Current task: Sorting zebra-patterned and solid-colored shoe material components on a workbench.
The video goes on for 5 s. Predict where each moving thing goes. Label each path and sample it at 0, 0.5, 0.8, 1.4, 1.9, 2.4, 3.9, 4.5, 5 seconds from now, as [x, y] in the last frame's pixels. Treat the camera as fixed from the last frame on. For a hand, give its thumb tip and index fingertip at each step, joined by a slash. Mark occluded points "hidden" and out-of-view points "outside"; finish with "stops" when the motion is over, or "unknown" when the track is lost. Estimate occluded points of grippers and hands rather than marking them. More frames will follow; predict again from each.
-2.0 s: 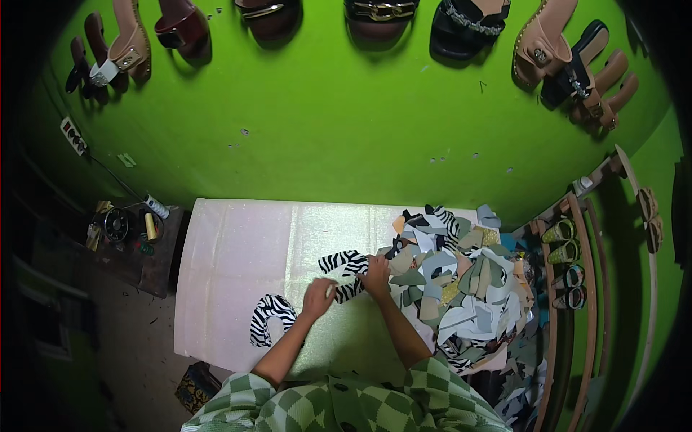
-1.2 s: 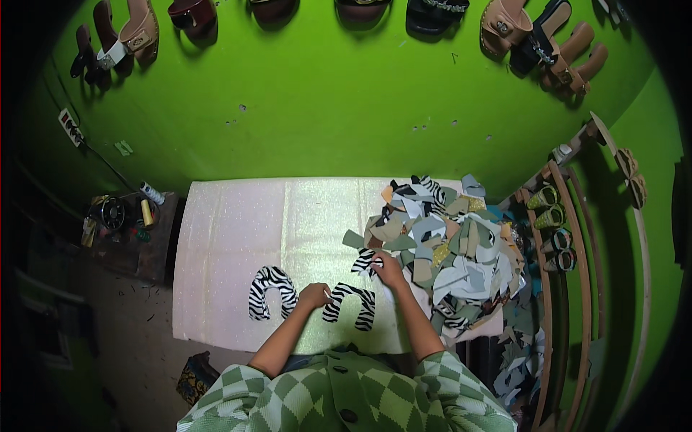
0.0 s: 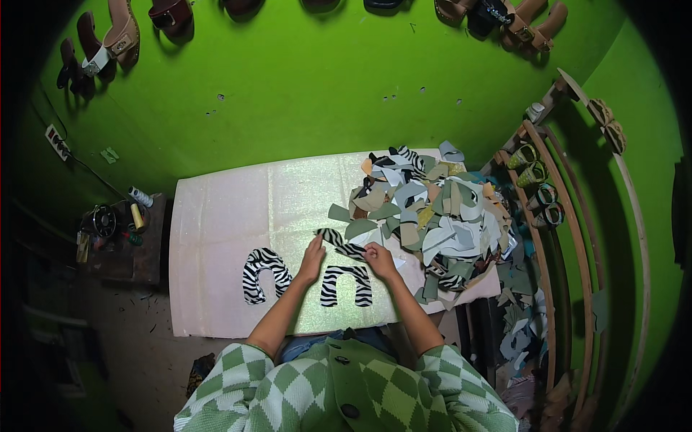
zebra U-shaped shoe piece: [346, 273] [346, 273] [347, 272] [348, 273] [347, 273] [345, 272] [351, 270] [340, 267] [295, 260]
small zebra toe piece: [354, 252] [344, 261] [346, 260] [348, 262] [347, 263] [345, 262] [349, 260] [341, 258] [294, 250]
left hand: [324, 249]/[321, 235] [331, 265]/[330, 263] [330, 265]/[329, 264] [332, 267]/[329, 266] [332, 268]/[328, 267] [333, 275]/[334, 266] [339, 281]/[336, 266] [330, 274]/[319, 266] [280, 270]/[275, 264]
right hand: [363, 253]/[366, 250] [355, 263]/[357, 256] [361, 269]/[362, 260] [363, 268]/[368, 262] [362, 270]/[367, 264] [357, 273]/[353, 265] [376, 281]/[370, 269] [353, 278]/[365, 264] [315, 263]/[317, 255]

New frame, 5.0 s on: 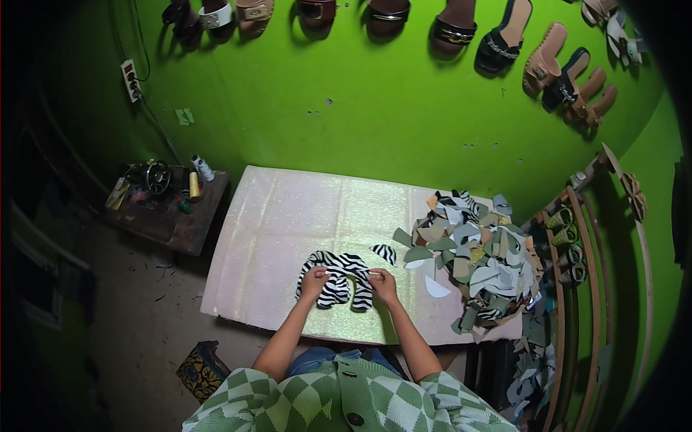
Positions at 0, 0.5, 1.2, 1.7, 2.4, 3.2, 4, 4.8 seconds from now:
zebra U-shaped shoe piece: [348, 271] [322, 270] stops
small zebra toe piece: [349, 261] [323, 259] stops
zebra U-shaped shoe piece: [490, 313] [490, 313] [490, 313] [490, 313] [480, 314] [522, 272] [380, 287] [377, 285]
left hand: [329, 277]/[325, 270] [306, 277]/[300, 272] [314, 288]/[310, 270] [367, 277]/[371, 270] [457, 303]/[463, 297] [466, 267]/[466, 258] [367, 287]/[362, 279] [368, 259]/[365, 256]
right hand: [367, 277]/[369, 270] [342, 274]/[344, 270] [334, 288]/[331, 270] [416, 280]/[418, 268] [480, 313]/[486, 313] [520, 267]/[520, 260] [392, 287]/[396, 282] [389, 266]/[389, 264]

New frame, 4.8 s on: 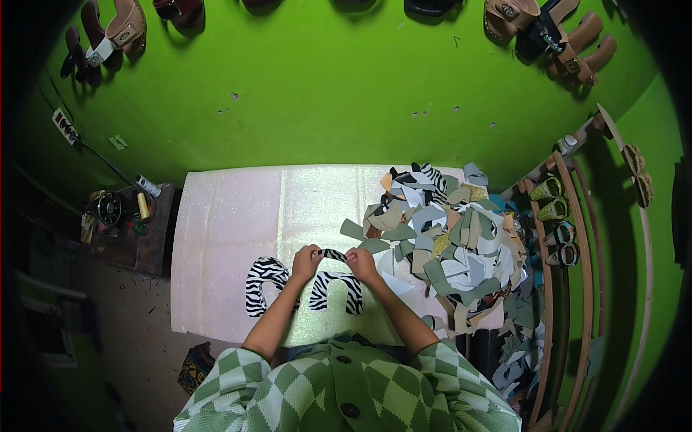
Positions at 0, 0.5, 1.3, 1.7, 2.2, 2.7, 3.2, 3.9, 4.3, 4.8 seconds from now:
small zebra toe piece: [333, 255] [338, 266] [338, 267] [339, 267] [339, 267] [339, 267] [343, 264] [330, 264] [273, 266] [269, 265]
zebra U-shaped shoe piece: [336, 281] [337, 279] [337, 279] [338, 277] [339, 278] [339, 278] [344, 274] [330, 277] [273, 280] [270, 278]
left hand: [322, 255]/[319, 252] [324, 271]/[319, 270] [323, 272]/[318, 272] [323, 273]/[318, 268] [333, 295]/[331, 274] [332, 295]/[329, 275] [330, 286]/[320, 271] [312, 272]/[311, 271] [258, 274]/[258, 273] [254, 275]/[252, 273]
right hand: [347, 260]/[348, 256] [350, 270]/[356, 270] [350, 272]/[356, 270] [351, 273]/[356, 267] [348, 288]/[336, 272] [365, 288]/[355, 275] [363, 287]/[366, 269] [349, 272]/[352, 269] [295, 275]/[298, 271] [289, 270]/[291, 269]

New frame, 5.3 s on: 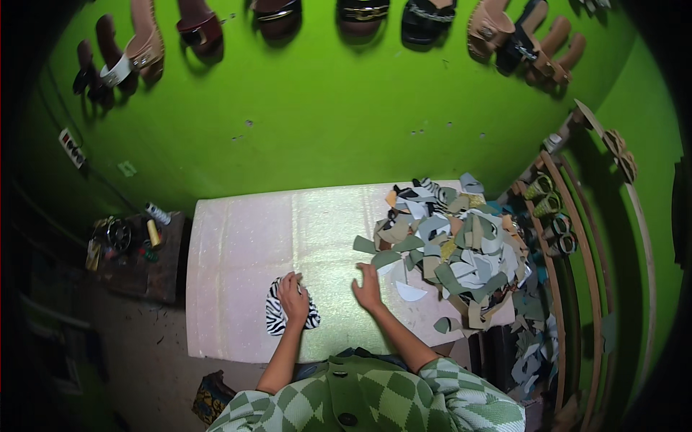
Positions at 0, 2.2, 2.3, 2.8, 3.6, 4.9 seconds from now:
green-edged zebra U-shaped piece: [430, 191] [370, 196] [369, 196] [392, 195] [341, 183] [352, 264]
bunch of solid-colored shoe pieces: [454, 246] [454, 246] [454, 246] [446, 234] [439, 235] [447, 234]
left hand: [301, 289]/[299, 276] [360, 205]/[356, 198] [359, 206]/[354, 199] [387, 206]/[383, 197] [335, 197]/[330, 195] [343, 268]/[342, 263]
right hand: [356, 279]/[359, 265] [423, 218]/[431, 196] [423, 219]/[429, 199] [420, 191]/[419, 187] [414, 215]/[407, 206] [425, 203]/[432, 196]

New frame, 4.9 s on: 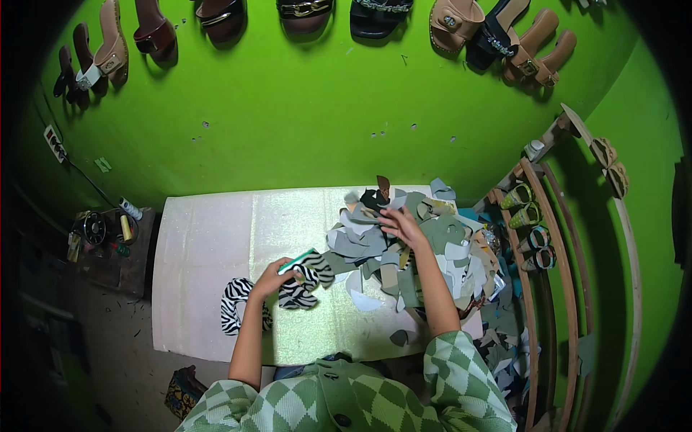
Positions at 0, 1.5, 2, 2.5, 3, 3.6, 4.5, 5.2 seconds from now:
green-edged zebra U-shaped piece: [304, 270] [317, 302] [317, 302] [317, 302] [317, 302] [317, 302] [326, 313] [318, 315]
left hand: [296, 274]/[296, 267] [334, 259]/[331, 244] [320, 224]/[317, 221] [319, 253]/[317, 219] [318, 237]/[313, 236] [328, 236]/[330, 224] [325, 311]/[330, 299] [312, 314]/[306, 302]
right hand: [388, 210]/[398, 203] [378, 245]/[375, 231] [403, 222]/[400, 214] [373, 236]/[368, 228] [370, 251]/[367, 236] [369, 218]/[370, 216] [355, 307]/[366, 285] [360, 278]/[359, 275]

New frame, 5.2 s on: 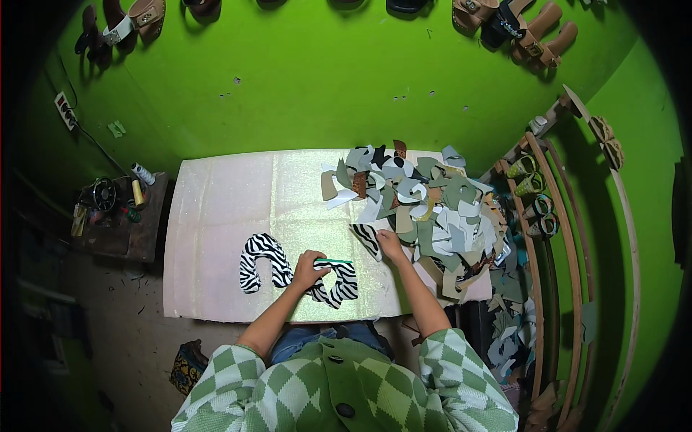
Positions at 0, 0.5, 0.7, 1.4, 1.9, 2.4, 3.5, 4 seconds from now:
small zebra toe piece: [367, 239] [351, 222] [354, 213] [339, 248] [328, 258] stops
white curved shoe piece: hidden [345, 246] [339, 235] [330, 214] stops
left hand: [328, 271]/[322, 258] [335, 250]/[330, 239] [334, 234]/[334, 229] [321, 260]/[304, 249] [316, 274]/[311, 261] [316, 274]/[313, 261] [315, 277]/[325, 265] [316, 278]/[323, 266]
right hand: [375, 235]/[373, 233] [362, 226]/[362, 224] [362, 218]/[361, 217] [351, 250]/[347, 242] [340, 258]/[337, 249] [338, 258]/[337, 249] [348, 260]/[349, 250] [348, 274]/[336, 262]

